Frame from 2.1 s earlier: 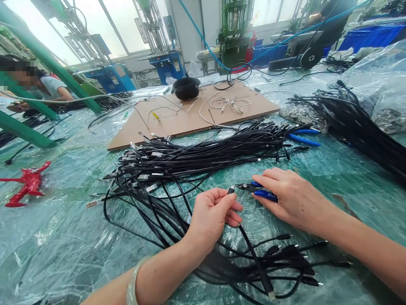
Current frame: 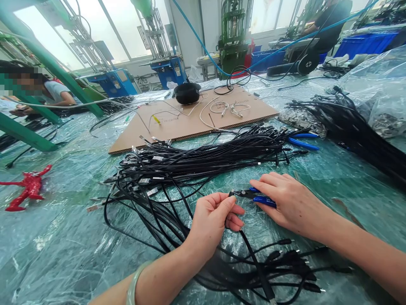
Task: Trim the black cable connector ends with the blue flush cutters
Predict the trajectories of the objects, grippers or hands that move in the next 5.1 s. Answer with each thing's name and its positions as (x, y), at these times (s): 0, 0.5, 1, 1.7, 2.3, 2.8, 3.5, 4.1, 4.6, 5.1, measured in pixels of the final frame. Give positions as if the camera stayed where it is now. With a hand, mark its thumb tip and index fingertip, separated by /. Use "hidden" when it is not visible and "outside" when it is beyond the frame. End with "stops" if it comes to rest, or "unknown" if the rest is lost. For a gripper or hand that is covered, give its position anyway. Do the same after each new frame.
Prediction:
right hand: (259, 199)/(251, 189) (258, 198)/(252, 191) (258, 199)/(251, 192) (255, 201)/(251, 198) (259, 199)/(253, 194) (256, 199)/(252, 195) (258, 201)/(252, 194) (255, 201)/(252, 194) (255, 203)/(253, 199) (255, 202)/(251, 196)

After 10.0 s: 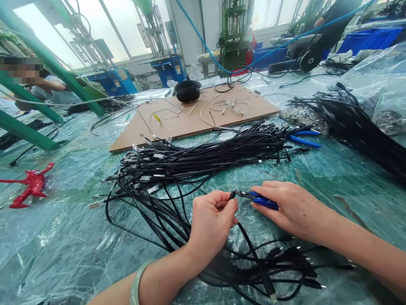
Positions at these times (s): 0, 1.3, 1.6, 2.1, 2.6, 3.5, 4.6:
blue flush cutters: (259, 199) (260, 199) (261, 200) (261, 200) (260, 200) (261, 200) (263, 189)
left hand: (239, 200)/(240, 205) (235, 200)/(239, 209) (234, 201)/(239, 210) (233, 199)/(237, 207) (232, 199)/(237, 208) (232, 201)/(236, 206) (236, 191)/(236, 202)
right hand: (254, 202)/(252, 198) (258, 202)/(256, 196) (258, 203)/(255, 198) (259, 202)/(256, 194) (261, 204)/(260, 195) (260, 203)/(260, 198) (253, 191)/(245, 188)

